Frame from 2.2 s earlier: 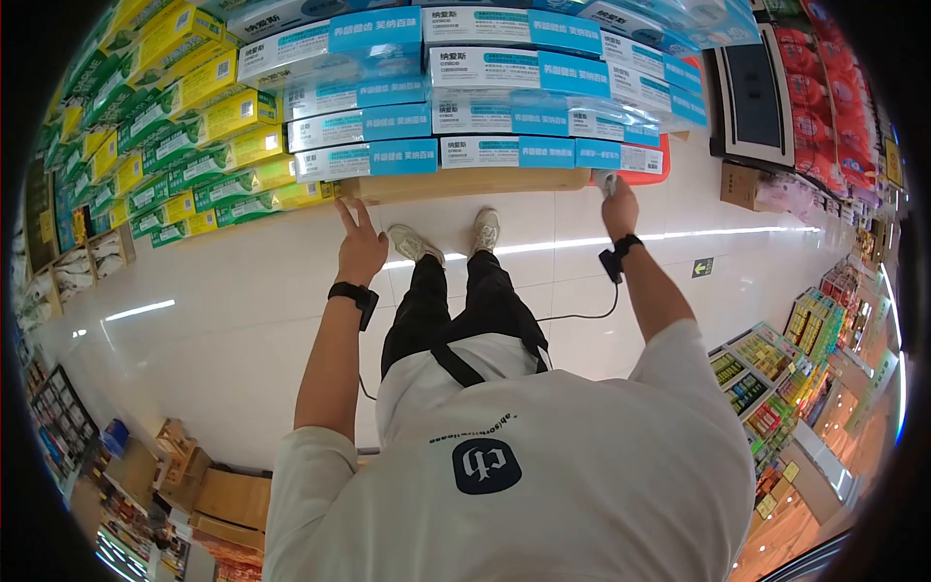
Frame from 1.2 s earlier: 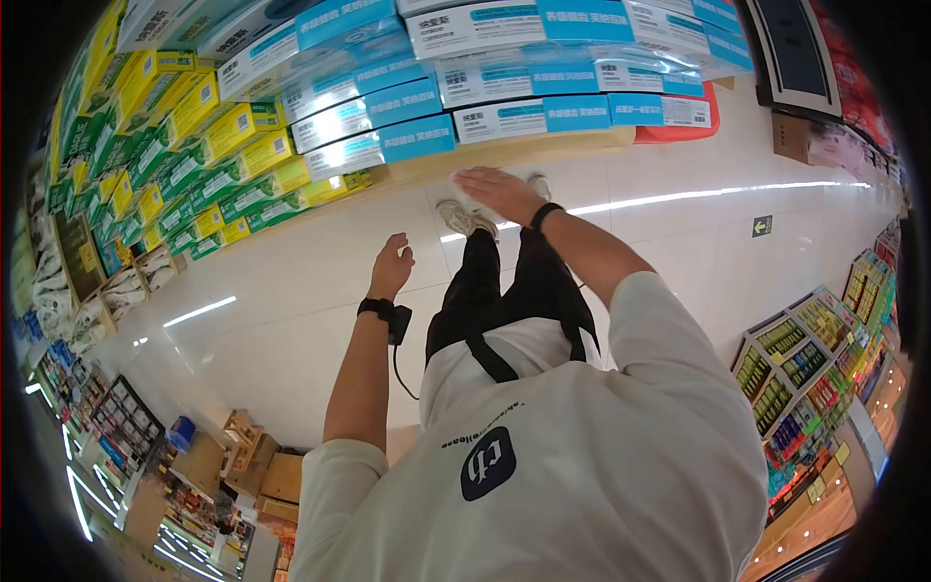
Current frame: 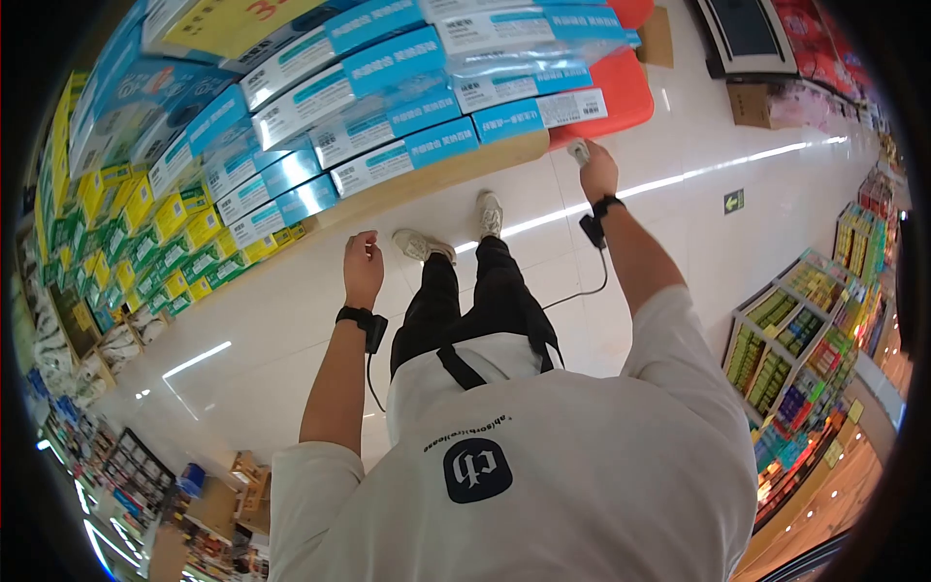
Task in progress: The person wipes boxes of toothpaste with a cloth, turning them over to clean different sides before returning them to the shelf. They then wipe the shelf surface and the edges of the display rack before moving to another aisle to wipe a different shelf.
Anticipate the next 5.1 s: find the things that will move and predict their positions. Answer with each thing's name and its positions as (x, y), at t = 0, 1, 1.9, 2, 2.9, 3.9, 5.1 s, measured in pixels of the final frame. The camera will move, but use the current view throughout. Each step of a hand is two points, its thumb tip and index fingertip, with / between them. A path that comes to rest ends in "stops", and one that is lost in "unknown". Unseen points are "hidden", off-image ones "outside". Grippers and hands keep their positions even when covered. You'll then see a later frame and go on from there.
white wiping cloth: (579, 151) (300, 245) (304, 235) (302, 236) (432, 176) (494, 157) (526, 171)
left hand: (372, 247)/(374, 233) (358, 330)/(360, 325) (356, 312)/(360, 309) (358, 313)/(361, 309) (348, 246)/(336, 218) (357, 242)/(346, 215) (366, 241)/(340, 212)
right hand: (585, 159)/(576, 140) (315, 245)/(296, 239) (324, 239)/(306, 230) (318, 240)/(303, 231) (439, 185)/(428, 176) (502, 161)/(491, 149) (519, 185)/(520, 176)

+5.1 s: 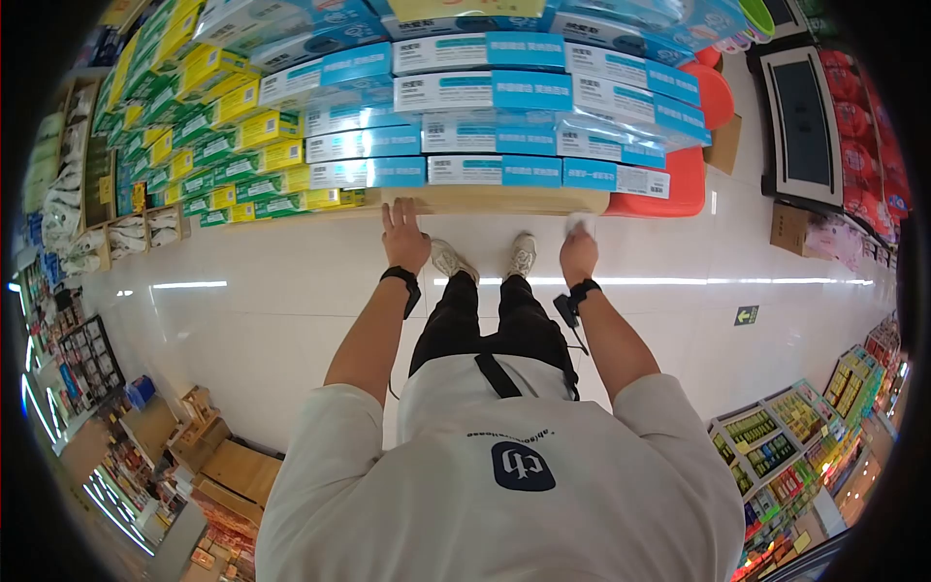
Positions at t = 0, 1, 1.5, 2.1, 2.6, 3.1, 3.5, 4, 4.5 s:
white wiping cloth: (580, 224) (361, 257) (349, 265) (428, 243) (428, 225) (342, 227) (282, 229) (267, 235) (315, 223)
left hand: (420, 233)/(408, 197) (373, 261)/(376, 260) (327, 288)/(352, 281) (336, 385)/(342, 388) (265, 358)/(270, 360) (235, 306)/(241, 309) (211, 268)/(217, 270) (217, 242)/(218, 221) (223, 250)/(226, 225)
right hand: (570, 234)/(573, 227) (375, 271)/(363, 248) (365, 279)/(362, 259) (423, 257)/(436, 243) (425, 213)/(444, 212) (346, 216)/(354, 221) (277, 225)/(286, 229) (262, 230)/(273, 233) (307, 221)/(320, 222)

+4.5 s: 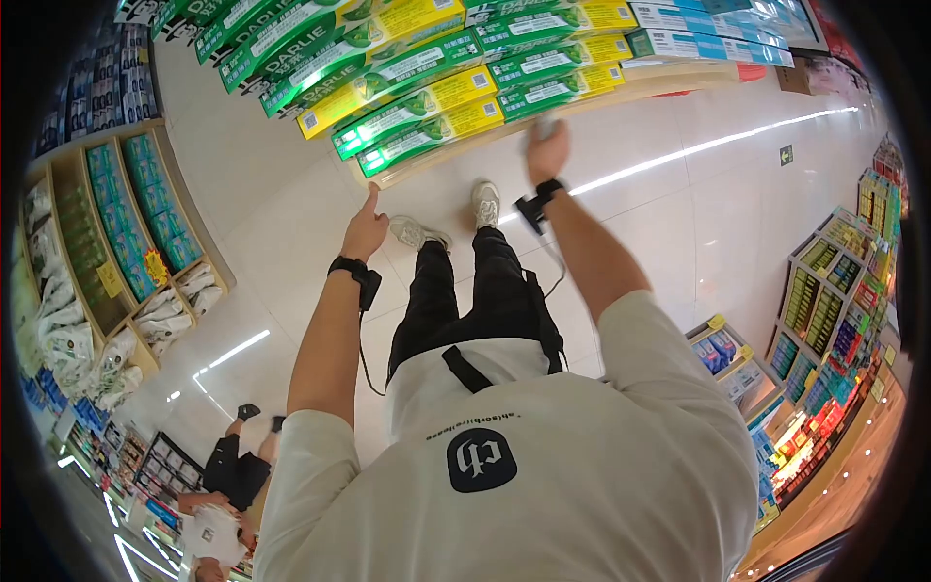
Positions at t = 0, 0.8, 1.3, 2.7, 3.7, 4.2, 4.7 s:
white wiping cloth: (545, 125) (605, 115) (405, 183) (324, 178) (320, 187) (299, 123) (315, 106)
left hand: (383, 218)/(371, 184) (379, 212)/(373, 183) (381, 224)/(369, 194) (330, 236)/(337, 237) (309, 184)/(324, 180) (306, 126)/(290, 119) (317, 134)/(316, 109)
right hand: (533, 125)/(549, 123) (600, 113)/(611, 108) (401, 188)/(412, 175) (334, 187)/(325, 181) (321, 190)/(331, 177) (355, 227)/(364, 207) (391, 243)/(396, 225)

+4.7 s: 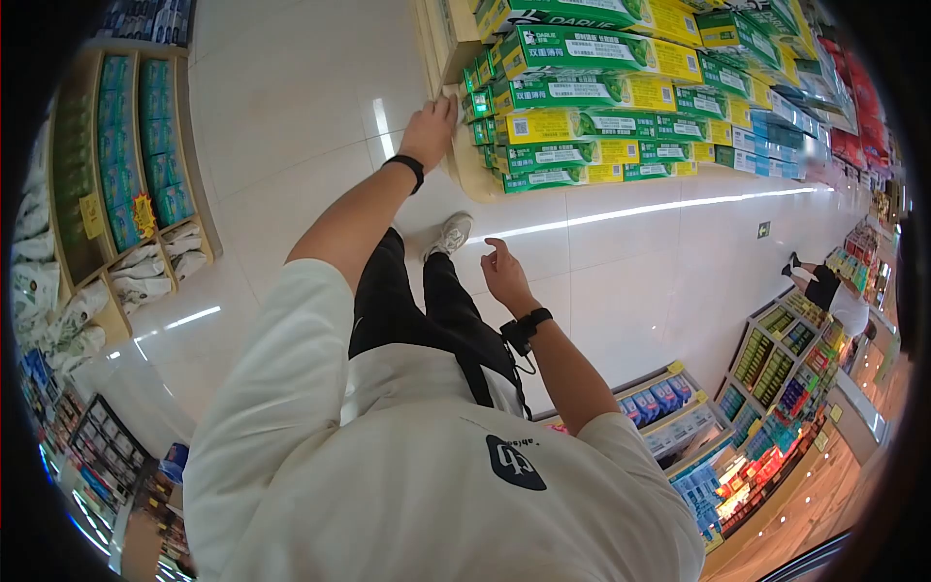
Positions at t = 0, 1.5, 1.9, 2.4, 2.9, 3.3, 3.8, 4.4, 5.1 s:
white wiping cloth: (449, 96) (373, 237) (306, 365) (268, 354) (113, 311) (61, 195) (65, 111) hidden hidden
left hand: (441, 125)/(450, 99) (372, 255)/(374, 233) (314, 371)/(314, 371) (264, 357)/(262, 352) (112, 319)/(113, 301) (58, 204)/(64, 195) (59, 184)/(62, 177) unknown
right hand: (484, 257)/(489, 240) (494, 261)/(491, 250) (482, 248)/(480, 241) (339, 222)/(345, 215) (147, 249)/(148, 234) (57, 211)/(67, 199) unknown

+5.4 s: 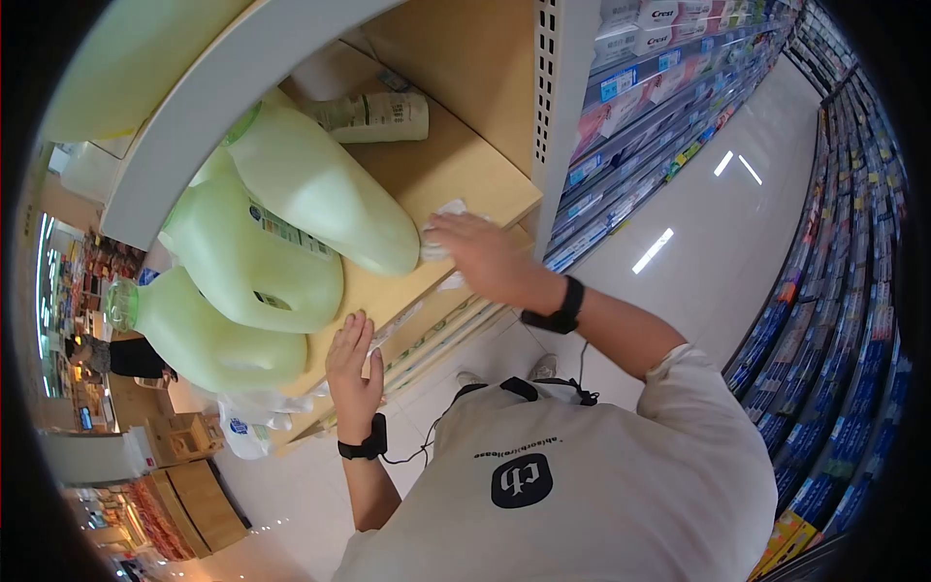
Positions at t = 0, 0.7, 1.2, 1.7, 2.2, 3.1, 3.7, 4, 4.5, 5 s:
white wiping cloth: (441, 230) (476, 176) (441, 213) (451, 235) (472, 189) (485, 204) (439, 173) (477, 205) (471, 209) (530, 334)
left hand: (373, 353)/(369, 322) (375, 346)/(370, 319) (375, 337)/(371, 318) (371, 339)/(369, 321) (372, 341)/(369, 321) (373, 342)/(369, 323) (373, 344)/(371, 325) (373, 344)/(369, 324) (374, 343)/(371, 325) (504, 373)/(491, 341)
right hand: (461, 253)/(433, 231) (495, 189)/(479, 155) (463, 226)/(438, 201) (476, 244)/(447, 221) (489, 204)/(472, 173) (497, 222)/(479, 192) (457, 186)/(437, 169) (491, 223)/(469, 197) (479, 221)/(467, 189) (542, 346)/(531, 318)

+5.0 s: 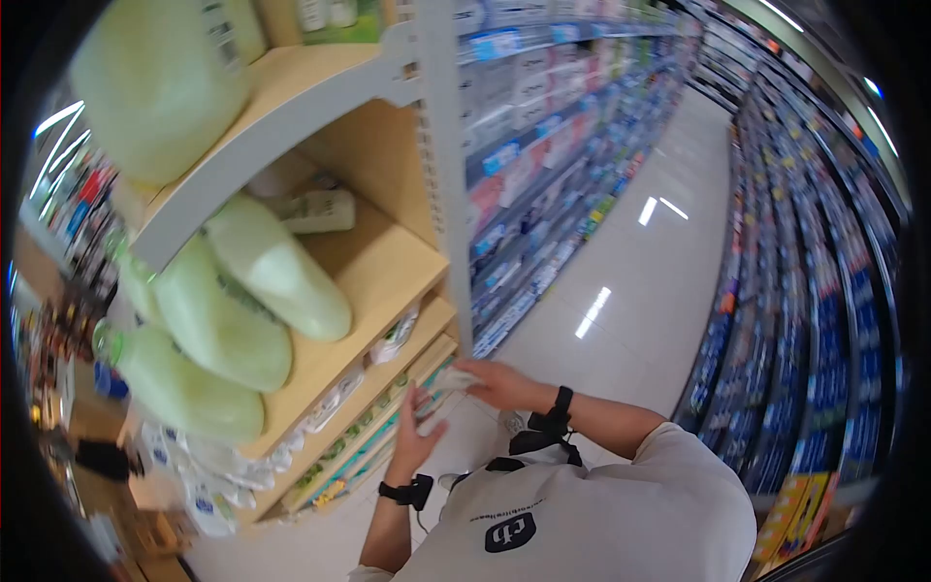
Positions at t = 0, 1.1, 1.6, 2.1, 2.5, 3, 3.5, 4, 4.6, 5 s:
white wiping cloth: (455, 380) (517, 390) (606, 260) (663, 179) (705, 162) (717, 179) (730, 209) (739, 204) (734, 205) (734, 197)
left hand: (439, 418)/(423, 391) (526, 398)/(514, 385) (607, 266)/(604, 270) (669, 180)/(664, 181) (704, 159)/(700, 164) (663, 158)/(661, 164) (685, 156)/(685, 157) (674, 181)/(674, 182) (655, 176)/(656, 179) (659, 176)/(659, 179)
right hand: (468, 388)/(453, 365) (650, 417)/(649, 415) (691, 308)/(689, 311) (712, 221)/(712, 222) (705, 158)/(704, 157) (714, 173)/(716, 179) (728, 207)/(729, 212) (737, 200)/(735, 203) (731, 201)/(729, 203) (733, 194)/(730, 196)

